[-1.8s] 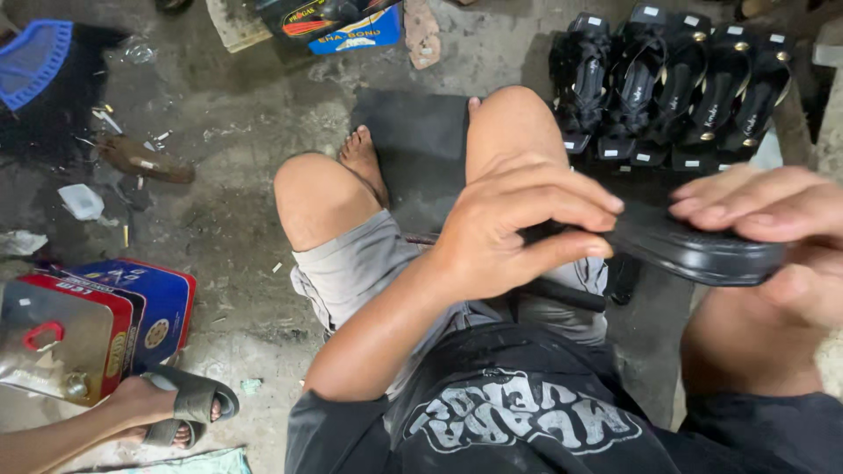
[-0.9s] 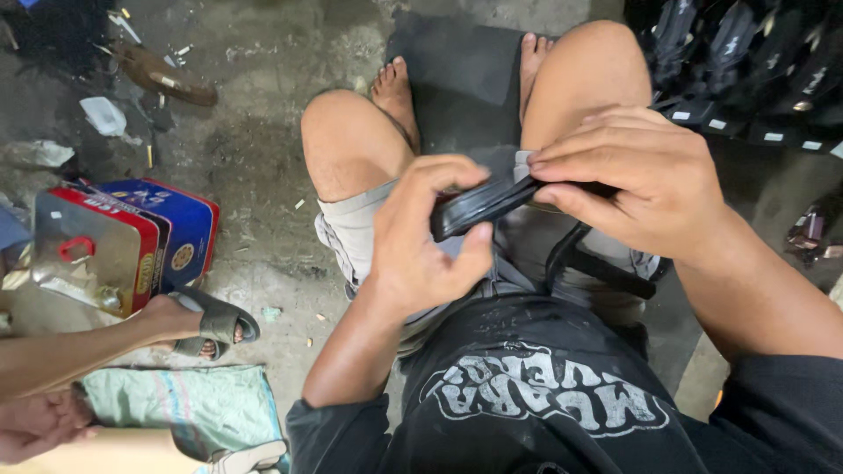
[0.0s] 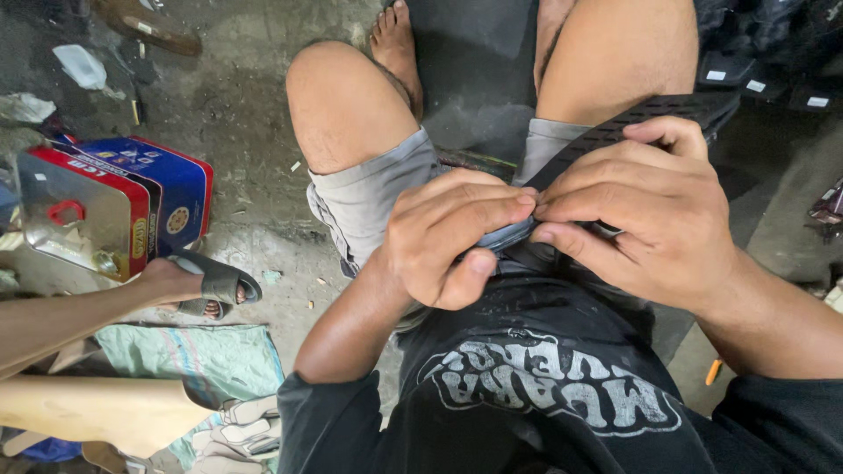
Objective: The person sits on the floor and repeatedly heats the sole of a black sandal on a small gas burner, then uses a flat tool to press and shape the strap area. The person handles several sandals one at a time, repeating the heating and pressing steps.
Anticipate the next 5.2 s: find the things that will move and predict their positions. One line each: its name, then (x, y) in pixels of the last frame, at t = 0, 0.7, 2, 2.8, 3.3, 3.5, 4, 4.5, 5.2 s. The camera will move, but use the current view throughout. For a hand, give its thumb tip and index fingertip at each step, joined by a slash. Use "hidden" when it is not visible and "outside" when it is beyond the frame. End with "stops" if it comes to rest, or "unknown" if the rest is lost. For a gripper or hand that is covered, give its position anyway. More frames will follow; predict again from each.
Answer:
black strappy sandal: (580, 158) (572, 80) (484, 167) (503, 211) (501, 212) (493, 213) (492, 213) (490, 212) (497, 212)
black-handled flat tool: hidden hidden hidden (629, 279) (622, 283) (611, 268) (607, 250) (614, 237) (627, 215)
left hand: (498, 241)/(518, 197) (516, 189)/(493, 146) (510, 204)/(421, 74) (516, 286)/(492, 139) (512, 296)/(489, 147) (511, 272)/(488, 148) (506, 257)/(494, 157) (502, 242)/(490, 147) (510, 237)/(494, 138)
right hand: (536, 225)/(552, 208) (565, 155)/(550, 121) (530, 248)/(538, 199) (574, 293)/(565, 276) (552, 288)/(546, 274) (548, 276)/(544, 261) (545, 263)/(540, 248) (549, 248)/(547, 230) (558, 235)/(556, 217)

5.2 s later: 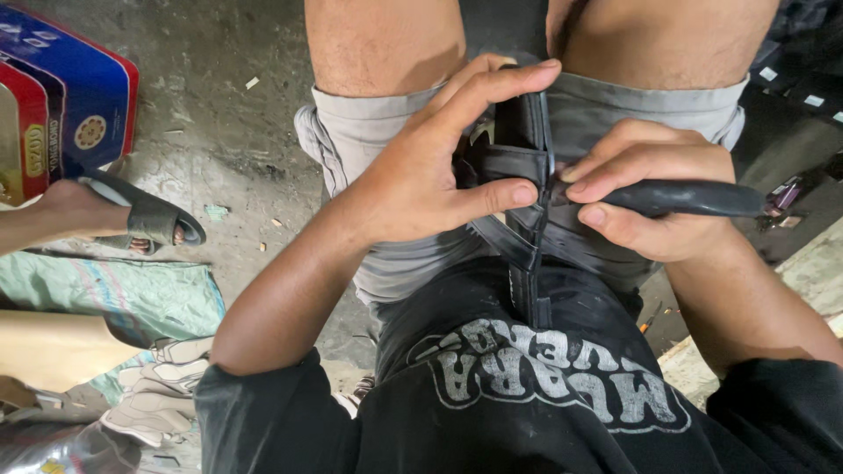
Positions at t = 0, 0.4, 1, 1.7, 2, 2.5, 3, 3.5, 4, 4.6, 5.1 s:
black strappy sandal: (522, 178) (528, 168) (543, 160) (539, 170) (543, 159) (551, 190) (561, 188) (519, 222) (534, 239) (500, 185) (514, 199)
black-handled flat tool: (661, 198) (699, 194) (696, 215) (718, 250) (717, 220) (753, 233) (774, 269) (654, 254) (645, 256) (646, 276) (647, 283)
left hand: (531, 210)/(534, 85) (539, 194)/(538, 62) (551, 210)/(568, 104) (556, 222)/(567, 125) (554, 186)/(566, 122) (570, 225)/(585, 179) (581, 271)/(624, 107) (535, 263)/(575, 189) (537, 264)/(574, 213) (533, 285)/(538, 267) (535, 295)/(568, 209)
right hand: (579, 213)/(581, 192) (597, 198)/(597, 177) (607, 213)/(613, 188) (603, 238)/(593, 215) (603, 218)/(609, 194) (632, 240)/(635, 220) (643, 271)/(644, 248) (577, 266)/(574, 251) (573, 266)/(569, 253) (578, 294)/(573, 280) (578, 303)/(569, 286)

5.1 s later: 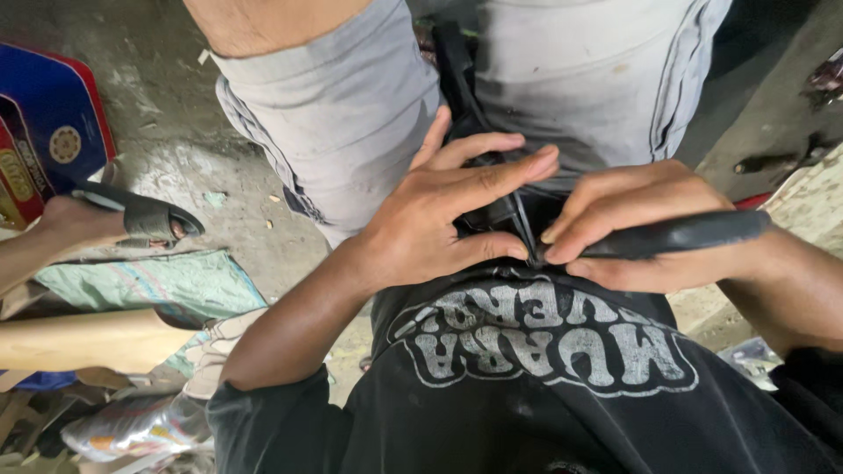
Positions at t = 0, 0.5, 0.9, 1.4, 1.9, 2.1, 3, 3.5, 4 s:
black strappy sandal: (485, 161) (490, 157) (488, 139) (473, 129) (489, 142) (481, 144) (487, 166) stops
black-handled flat tool: (656, 238) (633, 206) (669, 205) (622, 258) (630, 231) (632, 229) (638, 218) (636, 211) (654, 190)
left hand: (524, 267)/(550, 162) (505, 244)/(538, 162) (526, 223)/(550, 142) (510, 226)/(410, 33) (516, 248)/(499, 96) (506, 244)/(492, 109) (485, 221)/(500, 132) (484, 218)/(506, 136) (488, 209)/(486, 67)
right hand: (575, 270)/(561, 253) (560, 242)/(546, 228) (574, 243)/(559, 198) (558, 271)/(562, 217) (552, 252)/(545, 240) (557, 246)/(552, 232) (567, 248)/(556, 231) (558, 246)/(550, 234) (564, 215)/(557, 201)

